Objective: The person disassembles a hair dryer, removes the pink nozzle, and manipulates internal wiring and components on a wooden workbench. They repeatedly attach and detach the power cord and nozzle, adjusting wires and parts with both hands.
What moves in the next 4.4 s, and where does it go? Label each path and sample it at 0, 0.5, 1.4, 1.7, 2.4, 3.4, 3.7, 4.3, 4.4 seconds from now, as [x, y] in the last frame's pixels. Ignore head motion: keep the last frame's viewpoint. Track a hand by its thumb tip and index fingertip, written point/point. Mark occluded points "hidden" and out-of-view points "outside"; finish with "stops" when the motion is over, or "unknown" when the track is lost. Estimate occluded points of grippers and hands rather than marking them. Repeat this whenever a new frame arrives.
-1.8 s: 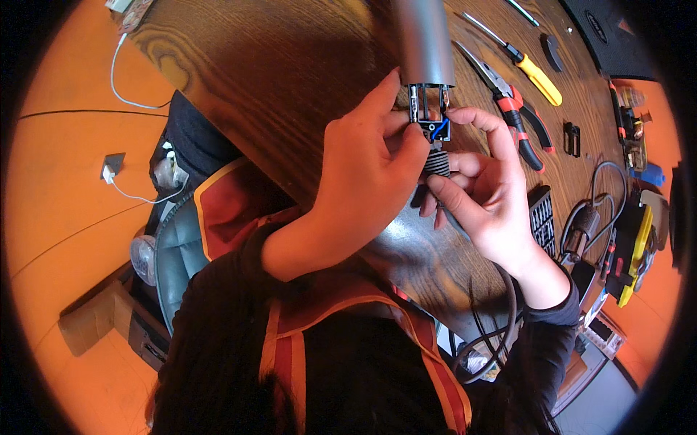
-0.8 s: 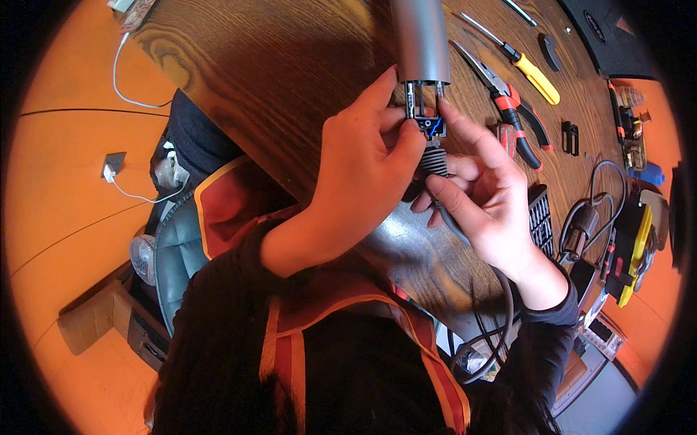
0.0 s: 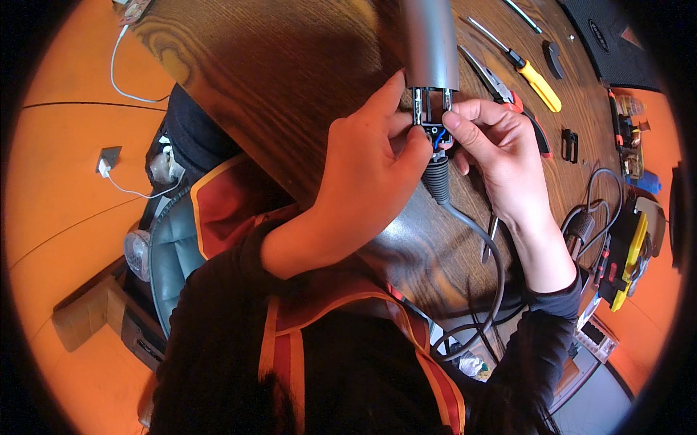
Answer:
grey hair dryer with pink ring: [429, 35] [433, 36] [432, 36] [432, 33] [434, 15] stops
left hand: [404, 131]/[404, 78] [404, 130]/[403, 76] [403, 128]/[402, 74] [407, 124]/[403, 76] [415, 122]/[418, 82] [420, 133]/[418, 87] [418, 135]/[416, 87] stops

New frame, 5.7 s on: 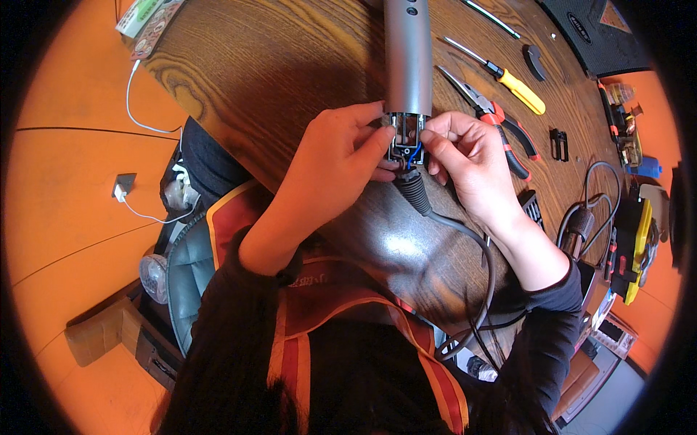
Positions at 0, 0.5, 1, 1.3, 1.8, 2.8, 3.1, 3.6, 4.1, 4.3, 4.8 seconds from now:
grey hair dryer with pink ring: [407, 48] [408, 48] [409, 47] [408, 48] [411, 51] [407, 34] [402, 30] [391, 22] [390, 18] [385, 19] [402, 17]
left hand: [392, 129]/[404, 114] [390, 129]/[395, 112] [390, 132]/[399, 113] [392, 133]/[401, 115] [391, 135]/[396, 114] [386, 32]/[373, 36] [405, 50]/[399, 62] [375, 133]/outside [351, 120]/[391, 2] [350, 77]/[356, 0] [405, 36]/[406, 59]

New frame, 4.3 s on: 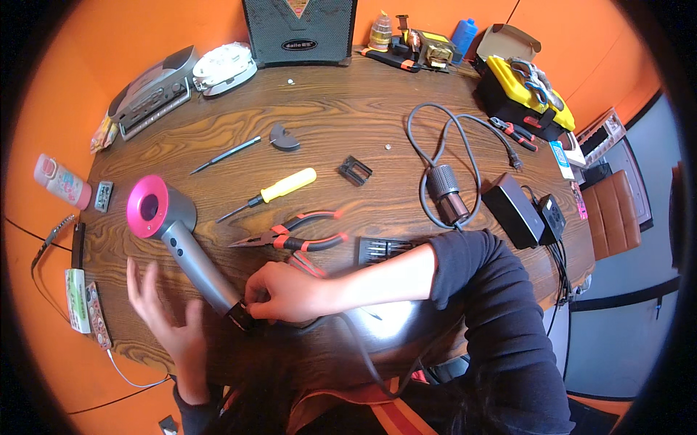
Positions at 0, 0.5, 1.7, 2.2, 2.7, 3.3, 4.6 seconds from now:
grey hair dryer with pink ring: [183, 248] [188, 236] [148, 236] [156, 233] [174, 239] [169, 238] [186, 237]
black plastic handle cover piece: [354, 171] [354, 171] [329, 169] [214, 240] [218, 216] [213, 226] [239, 322]
left hand: [201, 299]/[159, 264] [200, 244]/[218, 251] [162, 225]/[170, 227] [159, 220]/[169, 222] [159, 216]/[169, 222] [162, 218]/[169, 220] [162, 210]/[170, 212]
right hand: [249, 311]/[253, 310] [254, 312]/[259, 312] [346, 177]/[329, 161] [217, 231]/[217, 224] [228, 217]/[222, 204] [228, 224]/[215, 215] [268, 323]/[249, 315]

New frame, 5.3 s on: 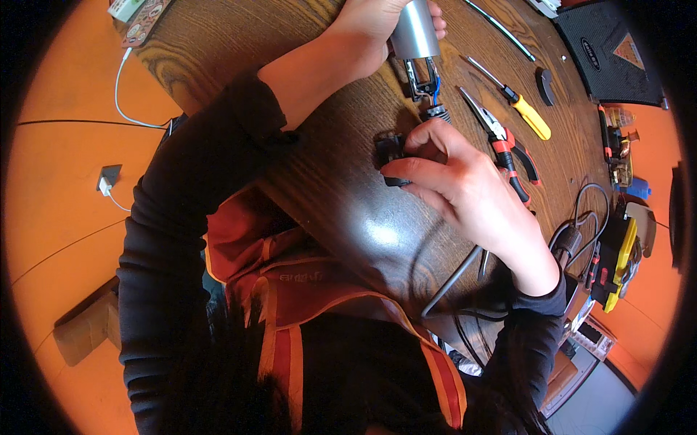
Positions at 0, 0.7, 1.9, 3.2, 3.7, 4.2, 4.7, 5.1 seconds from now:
grey hair dryer with pink ring: [412, 27] [411, 26] outside outside outside outside outside outside
black plastic handle cover piece: [392, 158] [454, 83] [438, 78] [504, 66] [532, 27] [525, 34] [538, 72] [537, 86]
grey power cord with ribbed sleeve: [436, 115] [436, 115] [436, 115] [546, 138] [585, 140] [579, 146] [559, 173] [585, 195]
left hand: outside outside outside [482, 61]/[522, 38] [503, 36]/[552, 13] [505, 39]/[550, 25] [503, 65]/[559, 49] [495, 82]/[571, 68]
right hand: [414, 194]/[393, 172] [466, 109]/[466, 89] [441, 107]/[456, 53] [563, 72]/[545, 56] [563, 123]/[602, 95] [555, 127]/[603, 93] [536, 175]/[579, 206] [540, 188]/[625, 203]

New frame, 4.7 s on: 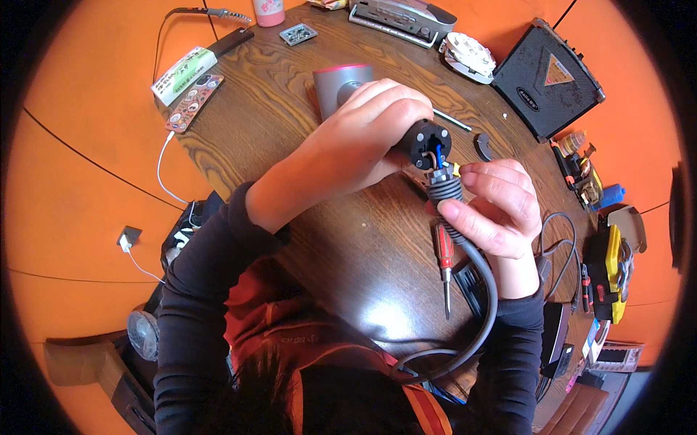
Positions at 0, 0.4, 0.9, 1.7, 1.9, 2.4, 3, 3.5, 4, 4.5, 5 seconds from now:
grey hair dryer with pink ring: [357, 100] [354, 103] [353, 103] [358, 125] [367, 140] [357, 143] [354, 138] [351, 137] [349, 134] [355, 139] [353, 141]
black plastic handle cover piece: [425, 141] [426, 151] [429, 155] [426, 219] [428, 239] [411, 231] [416, 228] [456, 209] stops
grey power cord with ribbed sleeve: [446, 198] [463, 202] [457, 214] [434, 258] [444, 270] [431, 255] [435, 254] [435, 254] [439, 253] [431, 247] [426, 247]
left hand: [406, 146]/[424, 121] [406, 159]/[434, 129] [405, 159]/[434, 131] [406, 199]/[421, 187] [410, 222]/[423, 209] [381, 226]/[414, 200] [377, 215]/[411, 196] [382, 210]/[413, 186] [384, 208]/[421, 186] [388, 206]/[420, 213] [384, 213]/[419, 215]
right hand: [432, 206]/[439, 204] [427, 210]/[454, 183] [423, 220]/[450, 202] [473, 205]/[476, 188] [422, 259]/[441, 225] [405, 249]/[425, 232] [416, 244]/[438, 234] [454, 216]/[472, 205] [430, 263]/[442, 235] [436, 258]/[433, 237] [432, 253]/[429, 234]

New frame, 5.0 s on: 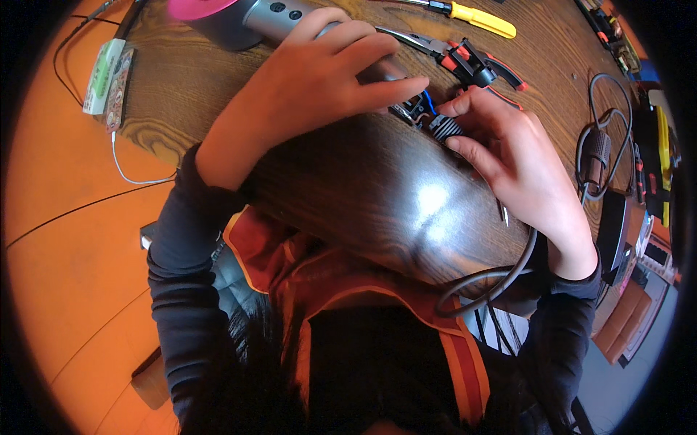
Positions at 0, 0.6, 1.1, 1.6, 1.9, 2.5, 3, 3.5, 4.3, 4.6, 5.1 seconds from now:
grey hair dryer with pink ring: [283, 20] [286, 26] [280, 42] [413, 114] [412, 114] [410, 111] [407, 109] [279, 29] [267, 36] [272, 31] [266, 28]
grey power cord with ribbed sleeve: [446, 130] [450, 147] [444, 141] [449, 140] [441, 144] [445, 140] [433, 141] [426, 147] [429, 167] [427, 166] [416, 163]
left hand: [372, 95]/[423, 85] [403, 110]/[418, 93] [401, 106]/[400, 104] [399, 104]/[386, 104] [389, 105]/[379, 109] [390, 111]/[390, 109] [387, 100]/[387, 94] [381, 111]/[414, 96] [355, 135]/[390, 127] [357, 134]/[394, 125] [349, 136]/[387, 122]
right hand: [458, 136]/[447, 110] [461, 143]/[440, 124] [463, 167]/[448, 147] [460, 161]/[459, 136] [457, 162]/[460, 144] [456, 166]/[463, 139] [470, 175]/[451, 147] [438, 175]/[452, 140] [428, 199]/[436, 152] [424, 197]/[439, 161] [423, 197]/[428, 146]

